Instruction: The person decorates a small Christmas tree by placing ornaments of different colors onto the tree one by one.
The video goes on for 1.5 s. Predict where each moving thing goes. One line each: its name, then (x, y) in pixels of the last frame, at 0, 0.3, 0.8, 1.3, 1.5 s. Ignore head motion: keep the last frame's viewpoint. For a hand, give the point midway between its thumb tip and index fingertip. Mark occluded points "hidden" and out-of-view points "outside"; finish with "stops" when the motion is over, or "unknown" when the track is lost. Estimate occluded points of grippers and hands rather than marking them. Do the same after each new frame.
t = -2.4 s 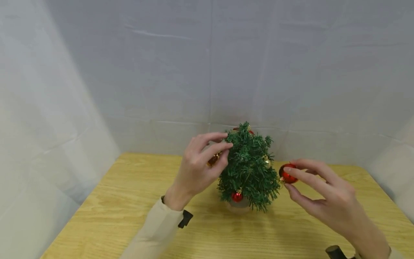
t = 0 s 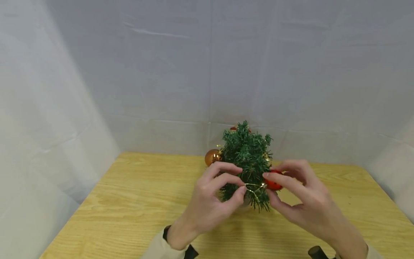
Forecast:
large red ball ornament: (274, 181) (277, 187) (272, 193) (269, 194) (234, 191)
left hand: (238, 186) (234, 184) (235, 184) (233, 182) (230, 179)
right hand: (260, 184) (258, 187) (247, 190) (245, 188) (244, 185)

